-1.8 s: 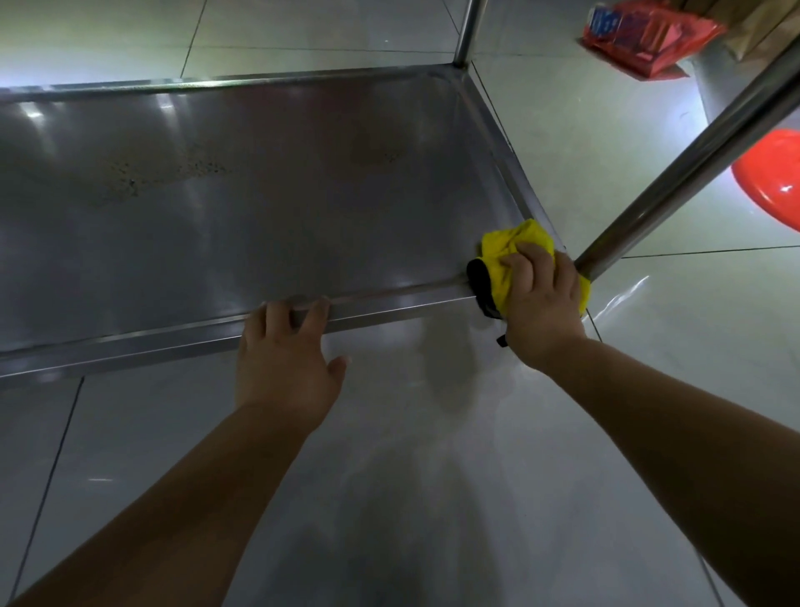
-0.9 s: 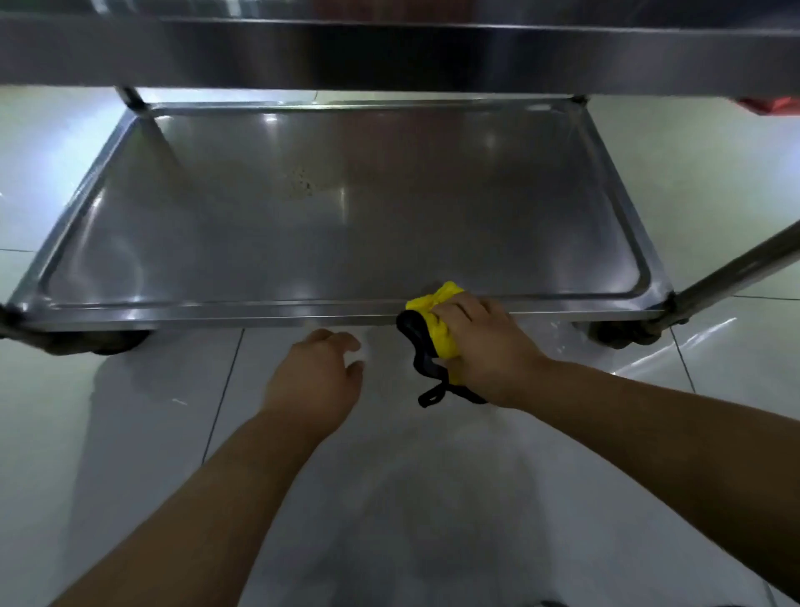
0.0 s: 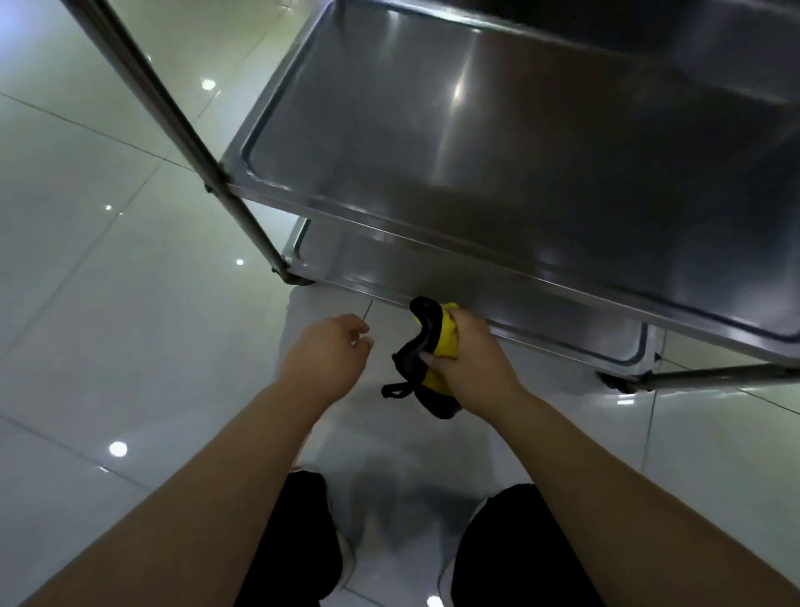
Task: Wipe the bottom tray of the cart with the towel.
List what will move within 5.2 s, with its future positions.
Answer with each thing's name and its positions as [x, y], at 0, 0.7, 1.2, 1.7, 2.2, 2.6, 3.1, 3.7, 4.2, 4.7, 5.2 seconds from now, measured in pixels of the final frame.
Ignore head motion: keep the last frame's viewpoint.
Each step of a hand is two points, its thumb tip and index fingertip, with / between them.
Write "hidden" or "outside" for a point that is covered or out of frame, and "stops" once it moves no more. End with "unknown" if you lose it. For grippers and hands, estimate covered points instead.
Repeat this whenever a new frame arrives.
yellow towel with black trim: [432, 354] [155, 284] hidden outside outside outside outside outside outside outside [169, 17]
left hand: [369, 330]/[365, 321] outside unknown
right hand: [416, 356]/[428, 324] [101, 285]/[153, 170] unknown

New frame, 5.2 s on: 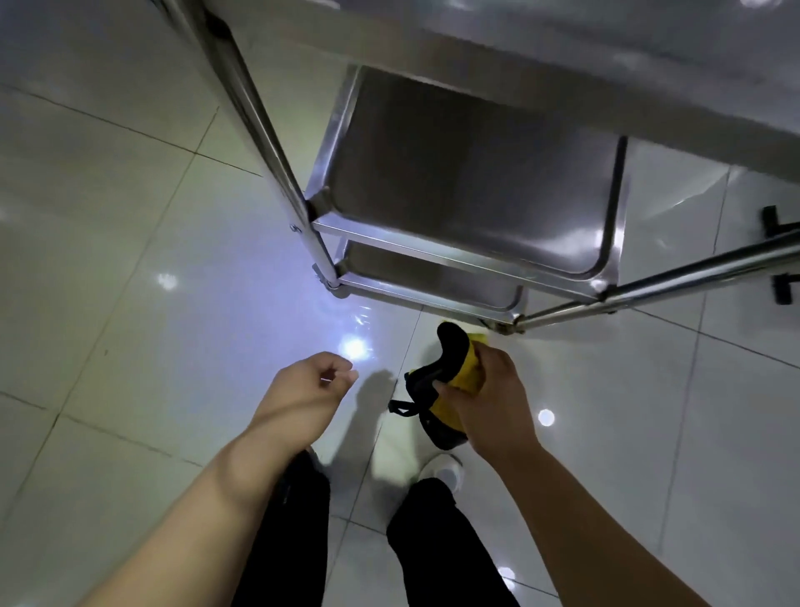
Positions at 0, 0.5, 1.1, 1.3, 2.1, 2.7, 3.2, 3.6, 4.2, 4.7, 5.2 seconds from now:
yellow towel with black trim: [449, 380] [428, 346] [395, 309] [386, 300] [383, 278] [367, 278] [360, 277] [402, 287] [371, 279] [420, 293] [416, 292]
left hand: [352, 367]/[354, 370] [354, 337]/[355, 342] [334, 286]/[329, 287] [333, 274]/[314, 255] [325, 263]/[325, 248] [325, 264]/[327, 254] [325, 263]/[328, 256] [324, 263]/[328, 254] [322, 262]/[324, 253] [339, 282]/[330, 277] [383, 294]/[391, 276]
right hand: [437, 379]/[461, 340] [417, 345]/[435, 328] [388, 311]/[402, 286] [380, 304]/[388, 280] [373, 302]/[377, 279] [367, 303]/[367, 273] [363, 300]/[363, 273] [399, 311]/[404, 285] [377, 306]/[371, 278] [416, 316]/[420, 291] [410, 318]/[415, 290]

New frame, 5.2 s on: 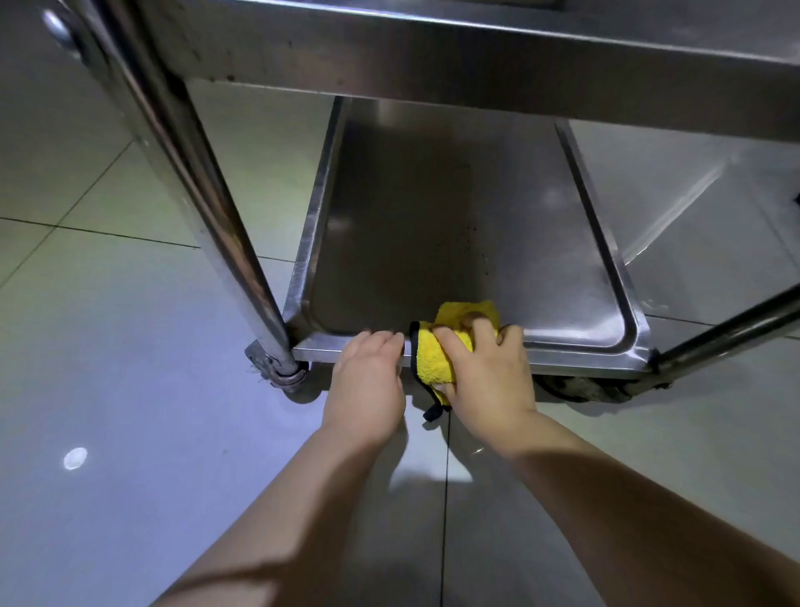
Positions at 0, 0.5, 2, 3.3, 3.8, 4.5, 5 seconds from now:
yellow towel with black trim: [449, 348] [520, 352] [553, 350] [550, 351] [530, 384] outside hidden
left hand: [389, 361]/[397, 325] [407, 369]/[402, 351] [448, 373]/[451, 329] [458, 377]/[478, 322] [458, 391]/[460, 343] [318, 577]/[331, 479] unknown
right hand: [446, 403]/[447, 344] [516, 388]/[518, 334] [553, 413]/[556, 342] [552, 398]/[545, 350] [540, 419]/[521, 360] outside/[600, 500] unknown

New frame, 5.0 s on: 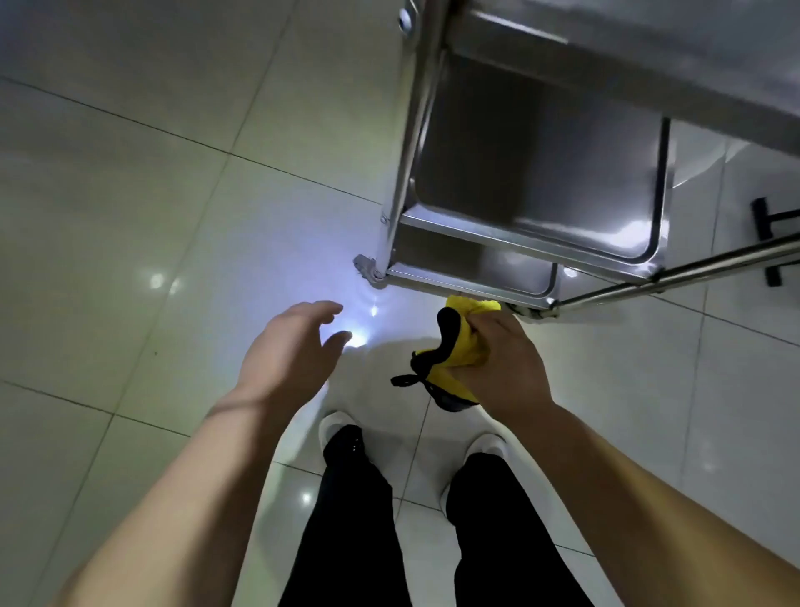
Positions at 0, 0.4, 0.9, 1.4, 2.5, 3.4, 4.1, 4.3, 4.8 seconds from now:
yellow towel with black trim: [455, 349] [318, 219] [205, 26] outside outside outside outside outside [415, 25]
left hand: [345, 328]/[338, 302] [157, 214]/[157, 180] outside outside outside outside outside outside outside/[414, 1]
right hand: [436, 368]/[454, 320] [285, 256]/[311, 195] [188, 57]/outside outside outside outside outside outside [407, 16]/[423, 31]

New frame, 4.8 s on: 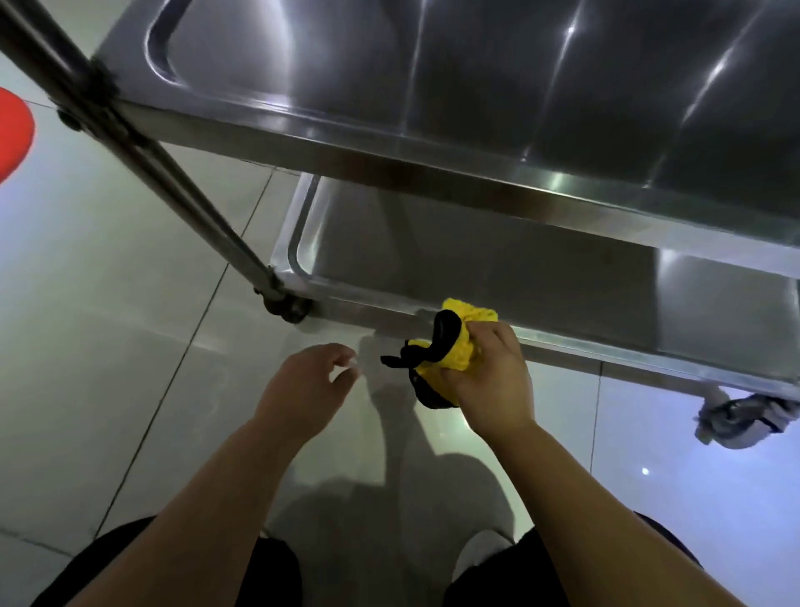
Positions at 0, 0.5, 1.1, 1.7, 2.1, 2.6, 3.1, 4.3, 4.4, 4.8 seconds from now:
yellow towel with black trim: [446, 349] [408, 314] [354, 293] [301, 282] [313, 272] [314, 251] [338, 184] [318, 204] [318, 223] [390, 189]
left hand: [357, 366]/[353, 353] [324, 321]/[319, 315] [255, 261]/[242, 251] [252, 258]/[244, 251] [256, 253]/[245, 244] [256, 248]/[246, 232] [257, 241]/[251, 233] [259, 240]/[248, 233] [255, 246]/[247, 236] [257, 241]/[254, 237]
right hand: [429, 366]/[450, 332] [388, 326]/[403, 293] [357, 329]/[356, 289] [299, 301]/[288, 263] [301, 256]/[292, 237] [301, 264]/[307, 251] [326, 181]/[323, 156] [309, 207]/[305, 185] [310, 228]/[306, 209] [372, 190]/[381, 167]

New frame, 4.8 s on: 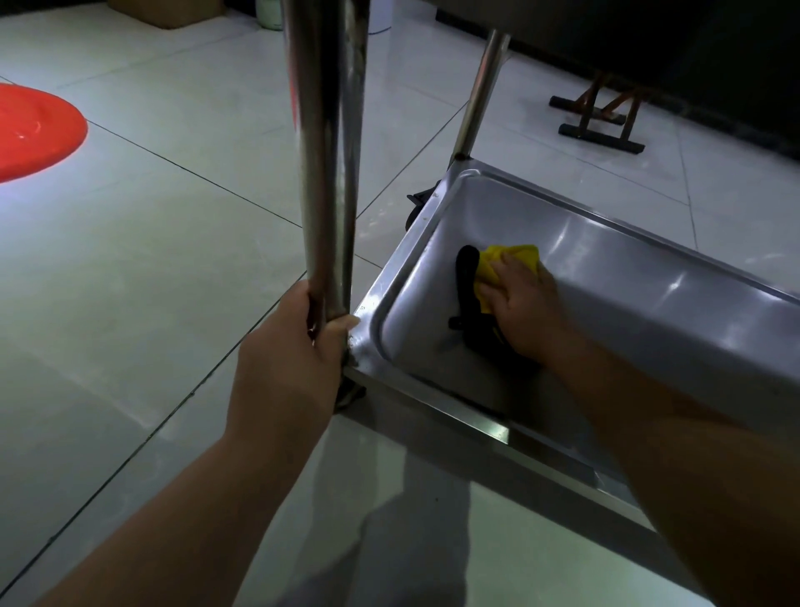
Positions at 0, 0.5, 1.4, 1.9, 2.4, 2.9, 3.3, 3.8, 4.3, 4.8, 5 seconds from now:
yellow towel with black trim: [495, 290] [472, 332] [522, 338] [527, 373] [471, 383] [499, 305] [435, 342] [509, 321] [488, 343] [441, 358] [498, 329]
left hand: [345, 312]/[344, 305] [348, 306]/[341, 301] [385, 364]/[375, 358] [471, 421]/[459, 404] [415, 415]/[412, 383] [371, 393]/[363, 361] [371, 406]/[362, 385] [373, 383]/[370, 354] [370, 388]/[369, 354] [370, 387]/[366, 354] [384, 390]/[371, 350]
right hand: [478, 286]/[484, 263] [464, 349]/[459, 314] [506, 343]/[504, 308] [523, 400]/[512, 351] [458, 415]/[450, 354] [482, 310]/[492, 275] [418, 367]/[420, 323] [477, 325]/[492, 296] [484, 363]/[485, 325] [434, 399]/[440, 372] [481, 351]/[497, 326]

